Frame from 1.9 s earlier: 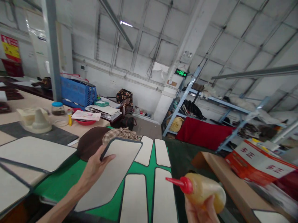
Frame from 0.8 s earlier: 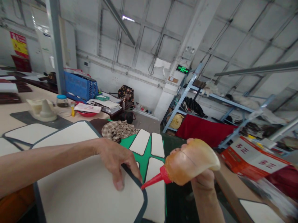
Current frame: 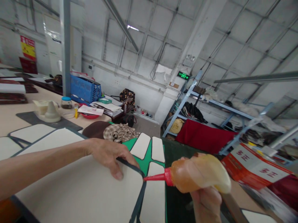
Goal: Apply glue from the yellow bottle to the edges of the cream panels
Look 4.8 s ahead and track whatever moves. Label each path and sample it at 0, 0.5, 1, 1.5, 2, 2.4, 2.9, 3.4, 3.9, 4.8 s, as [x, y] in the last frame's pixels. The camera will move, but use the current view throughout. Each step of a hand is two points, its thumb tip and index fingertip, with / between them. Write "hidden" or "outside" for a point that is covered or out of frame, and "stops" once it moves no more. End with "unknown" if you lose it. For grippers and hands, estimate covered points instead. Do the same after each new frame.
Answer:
yellow glue bottle with red nozzle: [197, 174] [193, 177] [188, 174] [188, 181] [188, 183] [189, 182] [189, 173] [182, 159] [180, 156] [175, 159]
large cream panel with dark edging: [79, 189] [71, 193] [69, 195] [67, 192] [66, 186] [69, 179] [91, 178] [100, 177] stops
left hand: [127, 184]/[144, 182] [120, 184]/[137, 177] [120, 174]/[136, 171] [123, 164]/[136, 164] [122, 157]/[134, 155] [120, 150]/[133, 147] [121, 140]/[131, 132] [122, 138]/[127, 131] [121, 138]/[124, 132] [123, 136]/[127, 131]
right hand: [200, 176]/[197, 157] [201, 180]/[198, 162] [196, 179]/[194, 163] [195, 183]/[187, 161] [191, 185]/[194, 166] [193, 184]/[196, 167] [191, 179]/[200, 168] [186, 162]/[193, 155] [185, 157]/[188, 150] [181, 161]/[184, 153]

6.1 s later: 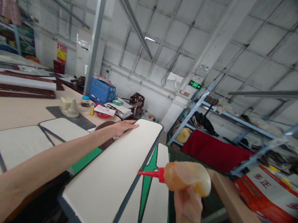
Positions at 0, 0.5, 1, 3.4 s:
yellow glue bottle with red nozzle: [184, 177] [184, 179] [181, 183] [176, 184]
large cream panel with dark edging: [114, 170] [118, 164] [121, 158] [126, 144]
left hand: [141, 127]/[143, 125] [139, 123]/[142, 123] [138, 123]/[137, 122] [122, 117]/[120, 113]
right hand: [190, 180]/[193, 170] [192, 182]/[189, 166] [189, 185]/[188, 168] [181, 184]/[183, 171]

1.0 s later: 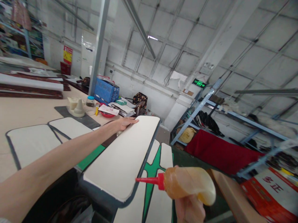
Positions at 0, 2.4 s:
large cream panel with dark edging: [125, 157] [130, 143]
left hand: [142, 122]/[141, 121] [125, 116]/[124, 113]
right hand: [195, 187]/[194, 169] [186, 185]/[189, 172]

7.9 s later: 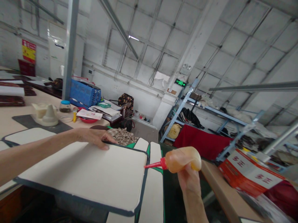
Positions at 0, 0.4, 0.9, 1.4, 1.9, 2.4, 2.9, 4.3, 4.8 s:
yellow glue bottle with red nozzle: [181, 160] [181, 164] [180, 168] [181, 172] [183, 173] [180, 170] [173, 168] hidden hidden
large cream panel with dark edging: [88, 173] [87, 172] [86, 168] [86, 165] [90, 162] [93, 172] [95, 172] [95, 172] [98, 170]
left hand: [107, 151]/[117, 144] [105, 148]/[116, 142] [105, 147]/[115, 147] [107, 146]/[116, 145] [107, 143]/[117, 144] [109, 149]/[118, 148] [109, 150]/[117, 148] [108, 149]/[115, 147] [110, 144]/[116, 143]
right hand: [187, 161]/[185, 154] [186, 166]/[185, 155] [187, 170]/[184, 153] [187, 174]/[184, 155] [188, 176]/[193, 164] [183, 172]/[191, 164] [176, 168]/[183, 162] unknown

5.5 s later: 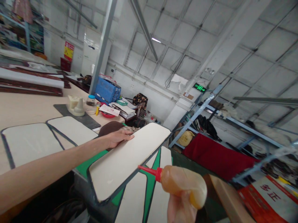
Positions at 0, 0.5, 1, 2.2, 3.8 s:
yellow glue bottle with red nozzle: [182, 184] [176, 187] hidden [198, 185] [182, 164]
large cream panel with dark edging: [128, 157] [131, 150] [129, 144] [115, 167] [124, 172]
left hand: [137, 138]/[138, 138] [137, 136]/[139, 133] [135, 129]/[135, 128] [129, 146]/[133, 144] [136, 153]/[143, 146]
right hand: [186, 189]/[190, 180] [180, 191]/[183, 186] unknown

